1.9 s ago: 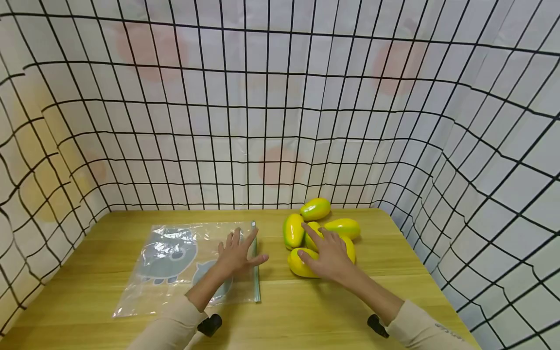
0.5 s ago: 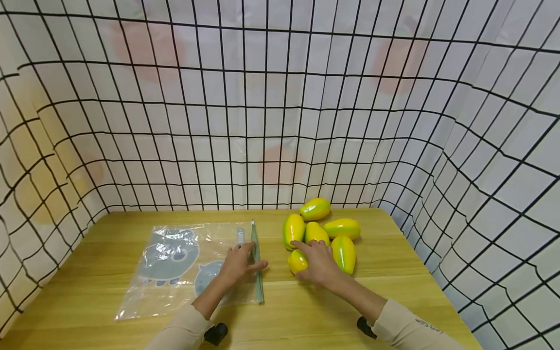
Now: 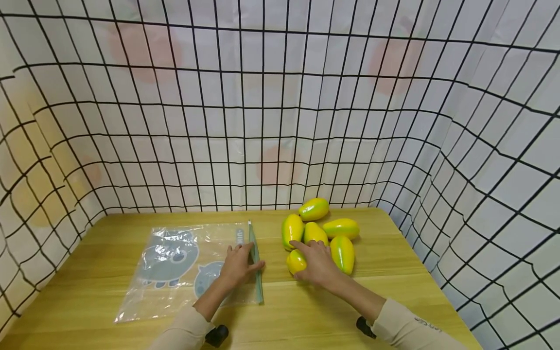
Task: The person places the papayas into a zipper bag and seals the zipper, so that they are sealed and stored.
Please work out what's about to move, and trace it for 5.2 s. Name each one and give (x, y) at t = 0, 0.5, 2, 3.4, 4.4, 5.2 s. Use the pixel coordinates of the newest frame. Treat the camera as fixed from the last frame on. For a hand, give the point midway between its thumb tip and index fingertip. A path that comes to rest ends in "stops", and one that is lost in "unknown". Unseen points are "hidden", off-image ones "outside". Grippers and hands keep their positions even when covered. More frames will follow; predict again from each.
yellow-green papaya: (302, 262) (301, 261) (287, 240) (265, 235) (257, 238) (254, 242)
left hand: (262, 252) (264, 251) (253, 247) (249, 238) (249, 236) (252, 239)
right hand: (296, 259) (295, 258) (287, 237) (275, 231) (266, 235) (263, 241)

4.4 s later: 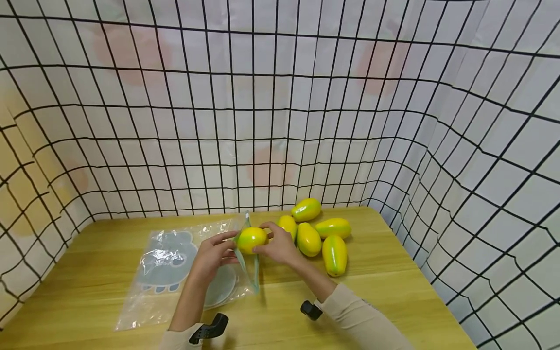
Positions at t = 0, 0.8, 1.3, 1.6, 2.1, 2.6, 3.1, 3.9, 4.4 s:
yellow-green papaya: (250, 240) (247, 244) (245, 243) (241, 242) stops
right hand: (259, 237) (257, 242) (254, 243) (253, 243) (257, 241) (287, 223) (289, 214) (284, 218) (282, 220)

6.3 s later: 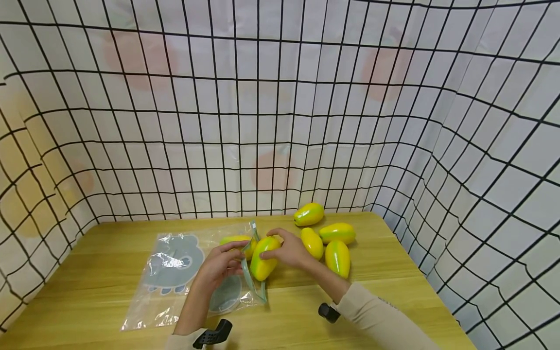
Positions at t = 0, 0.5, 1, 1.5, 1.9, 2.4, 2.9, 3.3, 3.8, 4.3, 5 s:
yellow-green papaya: (265, 258) (260, 268) (253, 274) (245, 279) (238, 281) (237, 283) stops
right hand: (267, 244) (266, 255) (269, 262) (264, 267) (259, 271) (258, 273) (270, 258) (300, 237) (315, 235) (312, 240) (310, 243)

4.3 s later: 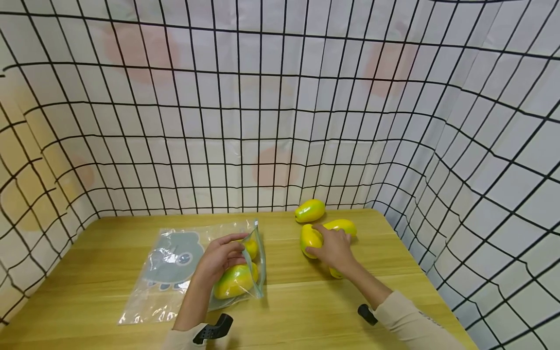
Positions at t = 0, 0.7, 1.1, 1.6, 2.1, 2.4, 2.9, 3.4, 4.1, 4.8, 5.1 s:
yellow-green papaya: (311, 241) (310, 240) (309, 241) (306, 240) (294, 240) (288, 243) (278, 252) (274, 254) (266, 253) (259, 249) (257, 249)
right hand: (313, 236) (311, 240) (309, 241) (306, 239) (296, 238) (293, 240) (287, 248) (283, 249) (276, 247) (268, 244) (266, 244)

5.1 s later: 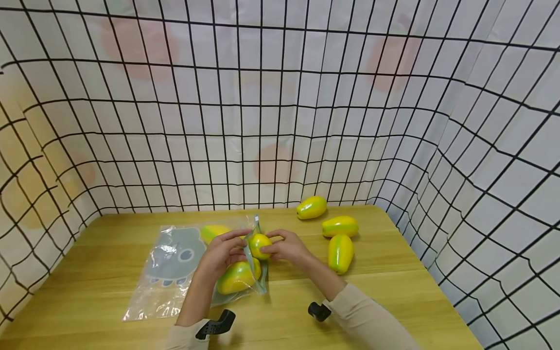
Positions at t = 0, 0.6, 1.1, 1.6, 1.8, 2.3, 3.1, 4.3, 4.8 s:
right hand: (267, 241) (265, 240) (262, 241) (260, 240) (259, 241) (264, 240) (312, 228) (346, 232) (343, 235)

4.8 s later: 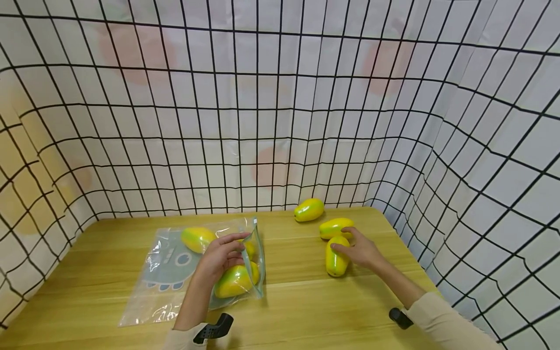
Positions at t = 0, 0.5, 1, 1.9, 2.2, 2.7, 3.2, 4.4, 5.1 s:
yellow-green papaya: (337, 257) (337, 256) (332, 259) (312, 251) (304, 252) (288, 257) (282, 255) (272, 264) (269, 268)
right hand: (340, 237) (338, 238) (333, 241) (314, 236) (307, 239) (296, 244) (291, 244) (283, 256) (281, 259)

